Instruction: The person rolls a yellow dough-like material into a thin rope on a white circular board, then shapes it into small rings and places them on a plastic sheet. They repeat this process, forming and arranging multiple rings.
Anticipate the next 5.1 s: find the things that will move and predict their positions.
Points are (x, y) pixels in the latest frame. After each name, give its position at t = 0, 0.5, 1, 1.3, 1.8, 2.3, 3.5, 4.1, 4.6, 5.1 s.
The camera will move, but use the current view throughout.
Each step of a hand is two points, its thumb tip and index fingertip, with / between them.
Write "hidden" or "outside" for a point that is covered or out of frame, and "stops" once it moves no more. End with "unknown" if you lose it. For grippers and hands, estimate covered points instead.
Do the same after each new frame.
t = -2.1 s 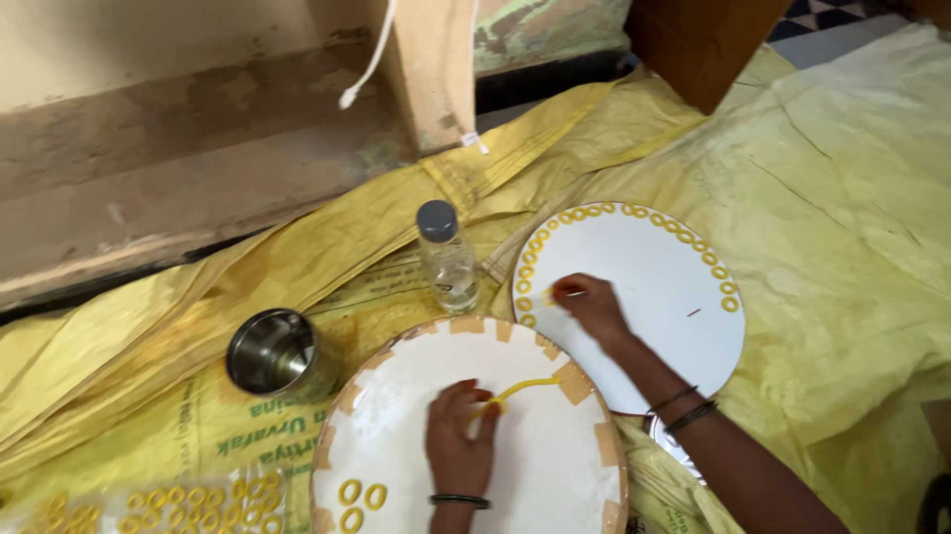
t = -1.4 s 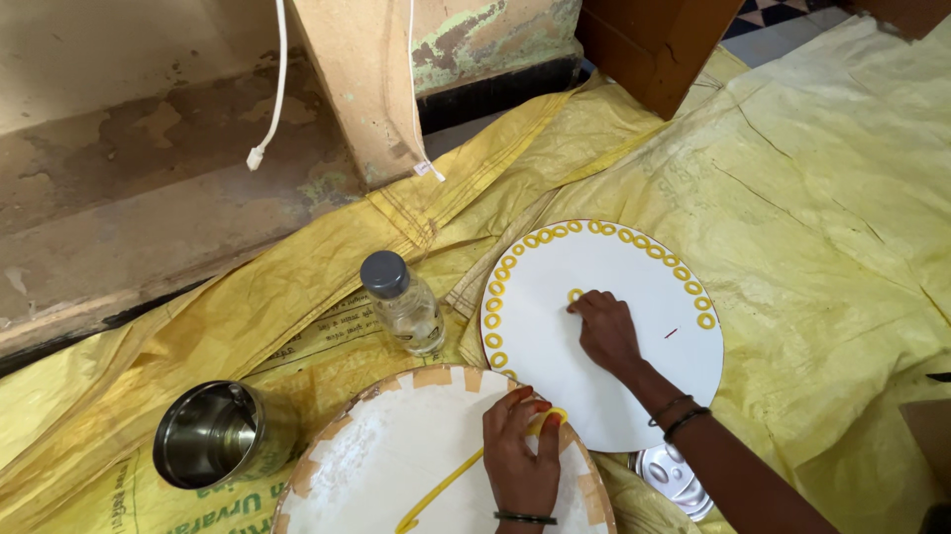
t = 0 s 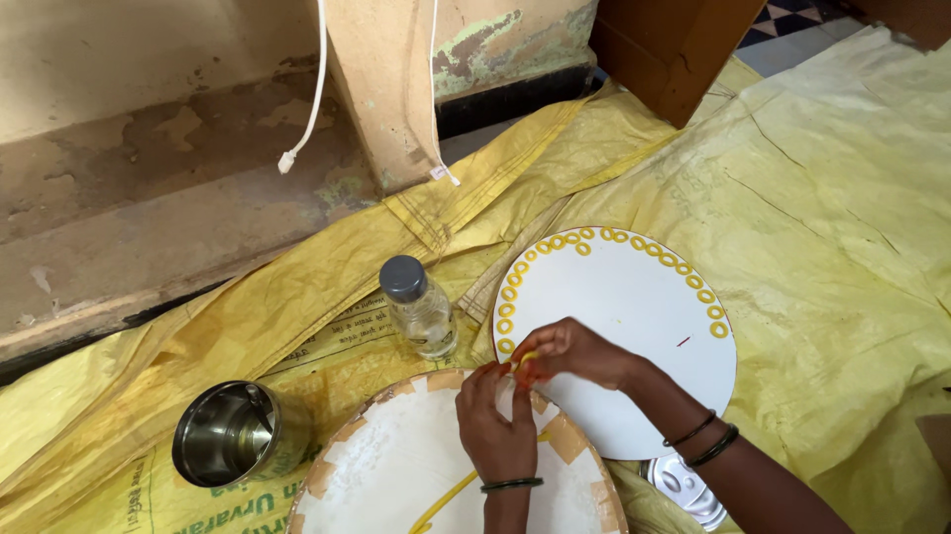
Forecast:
small yellow dough ring: (526, 360) (604, 272) (595, 251) stops
small yellow dough ring: outside outside outside outside outside outside (591, 326) (629, 284) (616, 263) (611, 247)
small yellow dough ring: outside outside outside outside outside outside (517, 492) (563, 444) hidden hidden
left hand: (522, 384)/(505, 366) (542, 427)/(518, 399) (548, 431)/(518, 405) (547, 429)/(519, 404) (533, 449)/(524, 429) outside (508, 506)/(500, 493) (557, 455)/(553, 441) (563, 447)/(558, 433) (560, 447)/(554, 433)
right hand: (528, 365)/(514, 363) (611, 282)/(613, 257) (581, 272)/(586, 251) (582, 267)/(586, 243) (554, 284)/(554, 264) (372, 522)/(369, 511) (583, 322)/(592, 313) (634, 293)/(624, 275) (619, 283)/(610, 260) (610, 271)/(609, 241)

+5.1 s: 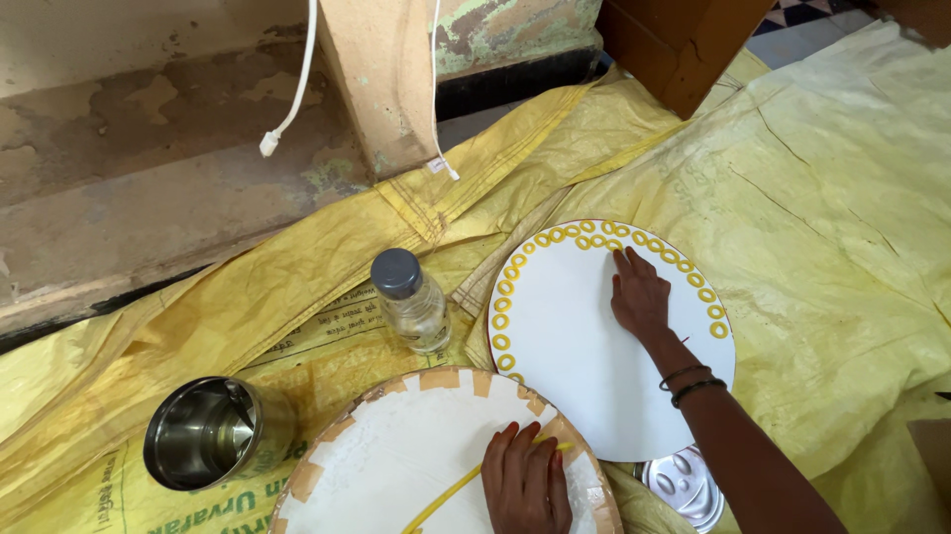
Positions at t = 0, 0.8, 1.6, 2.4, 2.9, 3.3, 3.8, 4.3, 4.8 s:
small yellow dough ring: hidden (578, 308) (630, 260) (633, 246) stops
small yellow dough ring: outside outside outside outside outside outside outside (463, 365) (645, 300)
left hand: (554, 455)/(548, 440) (538, 436)/(519, 409) (531, 446)/(523, 424) (533, 439)/(523, 419) (542, 421)/(515, 396) (538, 423)/(514, 397) (534, 434)/(510, 410) (529, 441)/(504, 415) (525, 439)/(499, 413)
right hand: (611, 270)/(612, 239) (576, 311)/(572, 305) (619, 276)/(620, 255) (551, 281)/(549, 257) outside outside outside (458, 375)/(448, 354) (643, 296)/(648, 277)

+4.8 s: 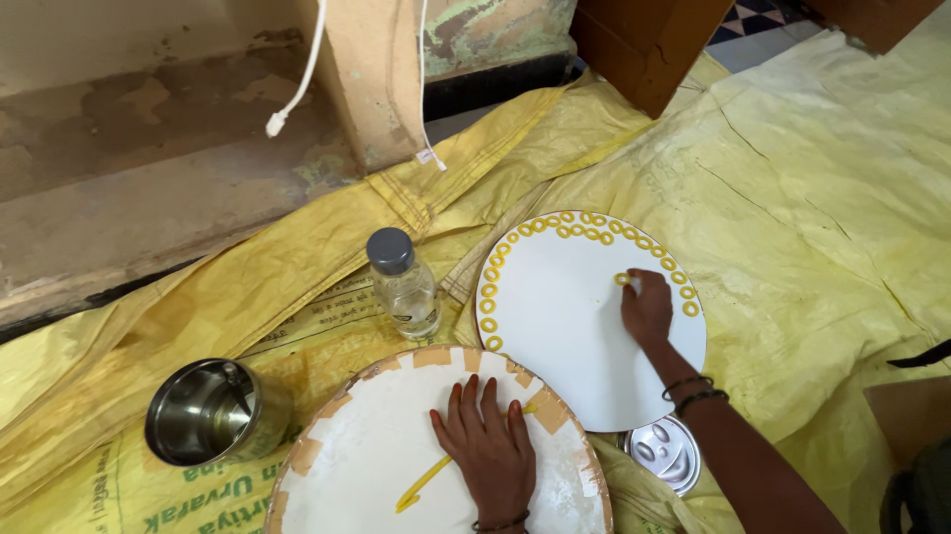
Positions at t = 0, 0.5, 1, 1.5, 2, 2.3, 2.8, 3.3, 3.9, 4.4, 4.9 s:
yellow dough rope: (437, 467) (437, 467) (437, 467) (437, 467) (437, 467) (437, 467) (437, 467) (437, 467) (489, 431) (472, 385) (473, 442)
small yellow dough ring: (623, 279) (621, 268) (621, 241) (626, 226) stops
left hand: (514, 405)/(490, 382) (511, 404)/(488, 381) (513, 401)/(490, 379) (519, 400)/(493, 376) (572, 471)/(518, 422) outside/(675, 529) outside outside (504, 475)/(424, 457) (451, 374)/(378, 346) (500, 497)/(435, 457)
right hand: (620, 274)/(624, 256) (621, 283)/(613, 270) (614, 260)/(615, 234) (589, 271)/(580, 256) (597, 473)/(588, 470) outside outside (829, 479)/(795, 463) outside/(490, 496) outside/(472, 467) outside/(477, 470)

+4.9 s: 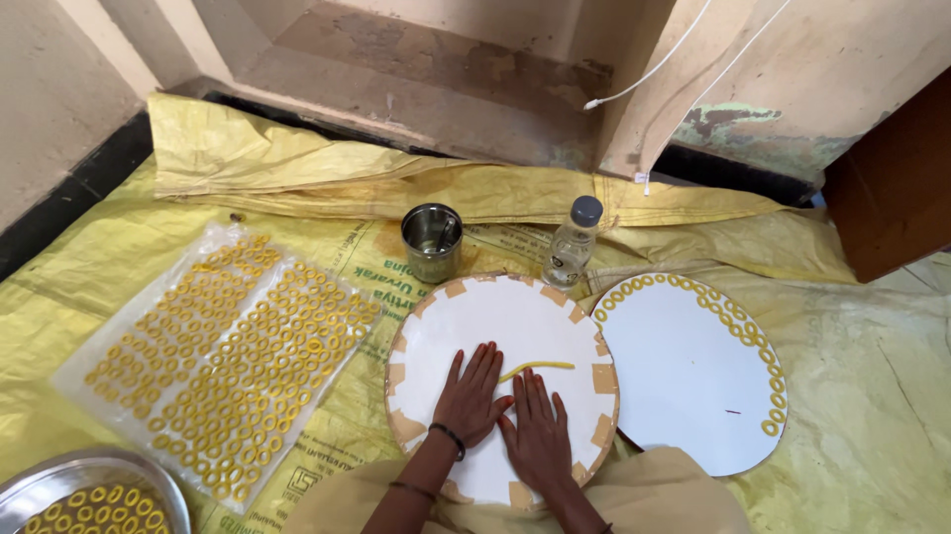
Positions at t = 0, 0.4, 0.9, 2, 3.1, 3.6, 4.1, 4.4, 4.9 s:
yellow dough rope: (523, 366) (519, 362) (517, 368) (510, 354) (493, 377) (481, 368) (471, 367) (476, 354) (470, 345)
left hand: (519, 392)/(502, 343) (505, 341)/(492, 301) (508, 394)/(483, 341) (458, 363)/(456, 340) (487, 382)/(477, 341) (473, 360)/(486, 343) (463, 364)/(477, 331) (464, 351)/(477, 330) (454, 344)/(469, 329)
right hand: (499, 411)/(518, 369) (503, 409)/(517, 369) (504, 411)/(517, 372) (511, 399)/(517, 370) (483, 351)/(483, 340) (487, 354)/(482, 342) (469, 363)/(469, 354) (476, 350)/(478, 336) (469, 348)/(468, 335)

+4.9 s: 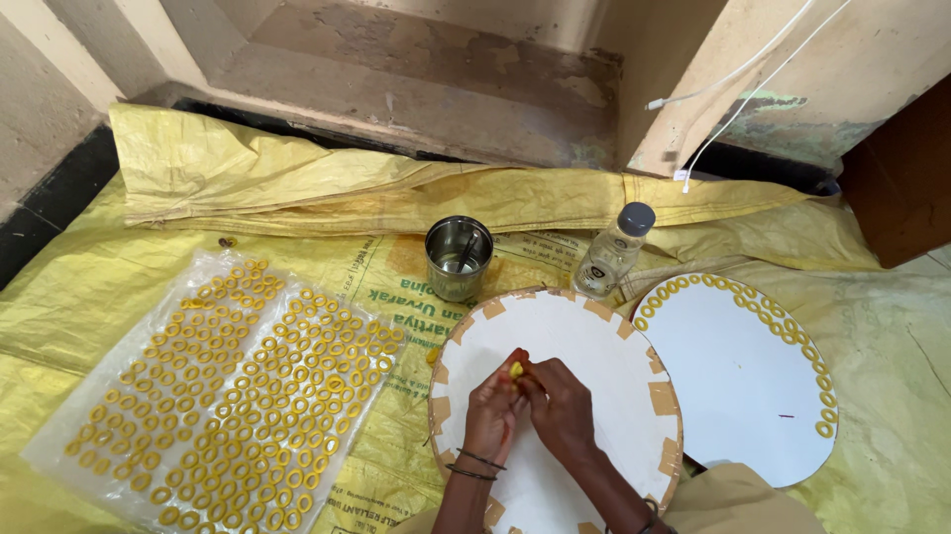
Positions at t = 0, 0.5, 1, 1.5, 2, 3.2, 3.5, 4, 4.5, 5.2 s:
yellow dough rope: (517, 371) (523, 377) (532, 381) (528, 382) (535, 384) (527, 383) (526, 378) (528, 382) (514, 384) (513, 383)
left hand: (506, 375)/(518, 355) (517, 379)/(518, 363) (533, 395)/(528, 367) (515, 385)/(520, 373) (534, 398)/(530, 371) (525, 387)/(521, 377) (522, 382)/(518, 366) (520, 381)/(532, 356) (515, 373)/(516, 367) (512, 376)/(516, 367)
right hand: (528, 379)/(525, 364) (522, 396)/(526, 363) (534, 375)/(532, 368) (531, 388)/(529, 369) (538, 383)/(532, 377) (533, 386)/(528, 370) (528, 385)/(524, 370) (546, 381)/(527, 381) (522, 401)/(519, 375) (532, 387)/(518, 384)

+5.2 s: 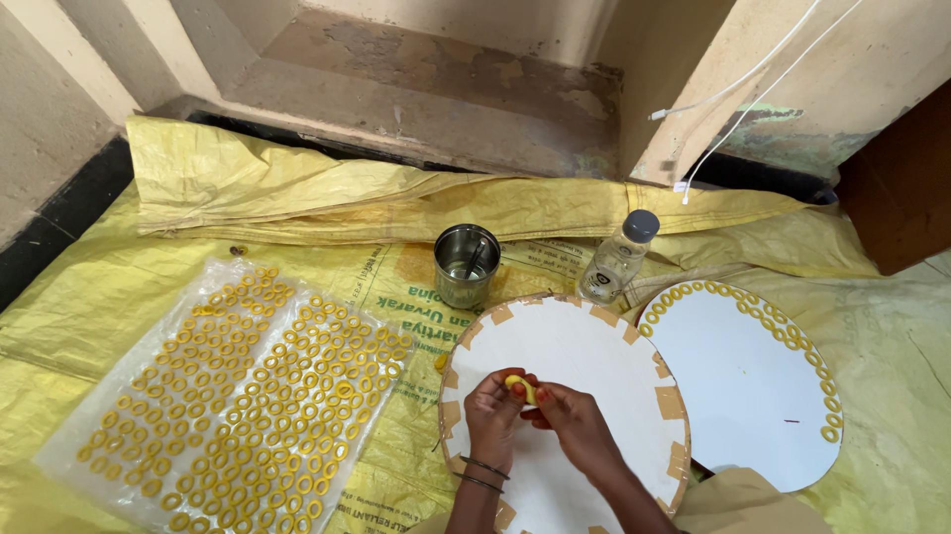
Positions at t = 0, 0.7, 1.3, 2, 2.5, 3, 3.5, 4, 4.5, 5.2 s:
yellow dough rope: (522, 387) (519, 390) (517, 382) (525, 383) (530, 393) (525, 384) (529, 388) (558, 396) (555, 400) (551, 405)
left hand: (522, 380)/(525, 371) (521, 398)/(532, 372) (509, 377)/(522, 361) (522, 382)/(530, 364) (522, 383)/(529, 370) (528, 384)/(524, 363) (521, 380)/(526, 365) (538, 386)/(524, 362) (518, 375)/(507, 359) (507, 368)/(505, 354)
right hand: (541, 391)/(527, 389) (535, 392)/(527, 416) (527, 390)/(522, 380) (532, 385)/(522, 388) (542, 388)/(520, 397) (545, 384)/(532, 396) (538, 389)/(530, 386) (568, 406)/(564, 392) (532, 423)/(547, 381) (536, 417)/(555, 374)

